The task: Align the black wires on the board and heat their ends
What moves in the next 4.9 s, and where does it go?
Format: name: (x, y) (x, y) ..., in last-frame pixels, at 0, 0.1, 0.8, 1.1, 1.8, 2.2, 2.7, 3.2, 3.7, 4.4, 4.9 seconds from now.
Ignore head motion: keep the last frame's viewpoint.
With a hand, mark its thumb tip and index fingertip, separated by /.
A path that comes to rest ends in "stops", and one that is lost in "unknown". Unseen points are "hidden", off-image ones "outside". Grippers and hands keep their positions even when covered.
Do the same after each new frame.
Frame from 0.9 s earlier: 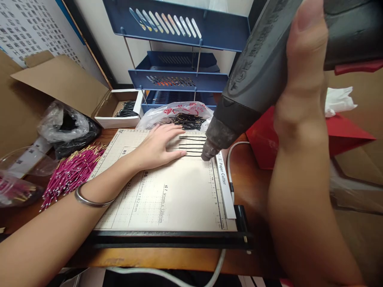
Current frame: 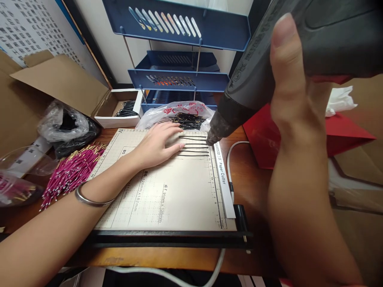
left hand: (184, 145)/(183, 133) (184, 146)/(183, 133) (167, 140)/(170, 149) (182, 138)/(181, 134) (184, 144)/(182, 129) (182, 142)/(183, 133) (181, 149)/(189, 145) (184, 154)/(191, 147) (185, 151)/(191, 147) stops
right hand: (284, 25)/(284, 3) (286, 23)/(284, 5) (291, 20)/(288, 1) (281, 30)/(294, 5) (291, 27)/(298, 1) (294, 28)/outside (288, 27)/outside (296, 16)/outside (291, 23)/(300, 0) (290, 23)/(300, 7) (296, 22)/(293, 4)

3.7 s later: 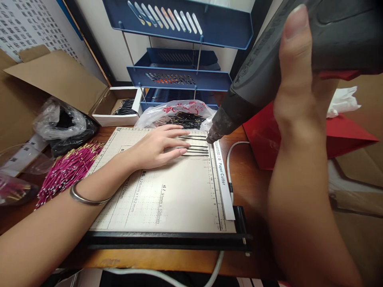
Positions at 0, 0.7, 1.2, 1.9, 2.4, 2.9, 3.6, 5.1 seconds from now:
dark gray heat gun: (275, 45) (277, 45) (279, 45) (276, 43) (277, 44) (272, 48) (277, 47) (301, 24)
bunch of black wires: (194, 146) (194, 147) (195, 147) (193, 146) (193, 147) (193, 148) (193, 148) (195, 154)
left hand: (184, 151)/(190, 147) (185, 149)/(192, 147) (185, 149)/(190, 145) (186, 142)/(190, 133) (185, 144)/(190, 140) (185, 144)/(190, 138) (184, 139)/(186, 140) (202, 168)/(193, 140)
right hand: (298, 18)/outside (296, 18)/(307, 2) (303, 17)/outside (293, 18)/(300, 3) (295, 20)/(304, 3) (280, 28)/(291, 9) (294, 18)/outside (285, 58)/outside

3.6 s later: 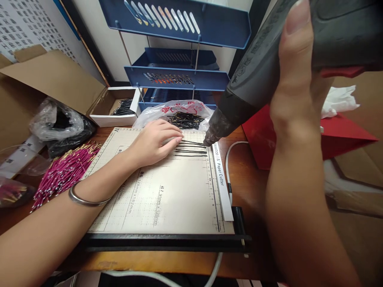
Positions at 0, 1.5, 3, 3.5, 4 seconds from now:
dark gray heat gun: (274, 46) (305, 15) (257, 98) (260, 127) (270, 131)
bunch of black wires: (191, 148) (193, 155) (186, 156) (195, 156) (198, 159)
left hand: (182, 139)/(184, 140) (200, 168)/(191, 140) unknown
right hand: (290, 16)/outside (282, 56)/outside (284, 108)/(253, 88) (272, 140)/(248, 115) (271, 143)/(259, 122)

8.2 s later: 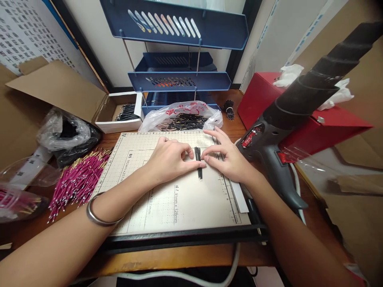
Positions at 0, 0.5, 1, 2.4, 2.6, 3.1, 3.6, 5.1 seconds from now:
bunch of black wires: (199, 162) (189, 151) (164, 165) hidden hidden hidden hidden hidden
left hand: (206, 162)/(189, 162) (173, 155)/(173, 160) (145, 168)/(148, 173) (186, 124)/(187, 122) (189, 123)/(189, 120) (186, 124)/(188, 125) stops
right hand: (205, 158)/(202, 161) (203, 157)/(198, 150) (203, 155)/(200, 148) (204, 154)/(201, 143) stops

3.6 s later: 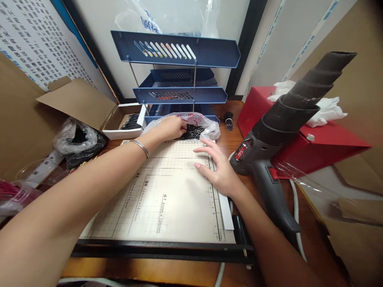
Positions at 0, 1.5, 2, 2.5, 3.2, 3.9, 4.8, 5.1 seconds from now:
bunch of black wires: hidden hidden (186, 127) (191, 153) (183, 164) (179, 164) (185, 165) (185, 166)
left hand: (184, 131)/(185, 132) (187, 132)/(188, 134) (188, 124)/(193, 124) (180, 152)/(182, 156) (183, 169)/(188, 162) (167, 153)/(169, 156) (169, 167)/(167, 168) (175, 171)/(170, 171)
right hand: (194, 164)/(192, 154) (195, 164)/(193, 154) (195, 164)/(193, 154) (206, 159)/(208, 142) (198, 167)/(195, 163) (200, 166)/(199, 169) (205, 166)/(205, 172) (201, 165)/(199, 170)

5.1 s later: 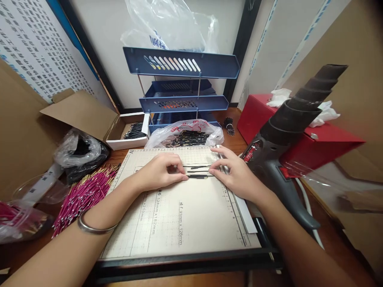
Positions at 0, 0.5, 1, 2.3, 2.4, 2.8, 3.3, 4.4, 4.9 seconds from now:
single black wire: hidden hidden hidden hidden hidden hidden hidden (199, 155) (187, 131)
left hand: (188, 177)/(182, 178) (183, 175)/(181, 177) (184, 176)/(183, 178) (190, 164)/(189, 170) (187, 156)/(185, 159) (180, 156)/(180, 161) (180, 158)/(181, 163) (188, 159)/(187, 163) (187, 161)/(187, 163)
right hand: (212, 170)/(211, 174) (214, 175)/(212, 177) (214, 174)/(214, 179) (205, 168)/(203, 172) (204, 159)/(199, 163) (195, 131)/(194, 132) (199, 132)/(196, 130) (207, 155)/(206, 155) (193, 132)/(186, 133)

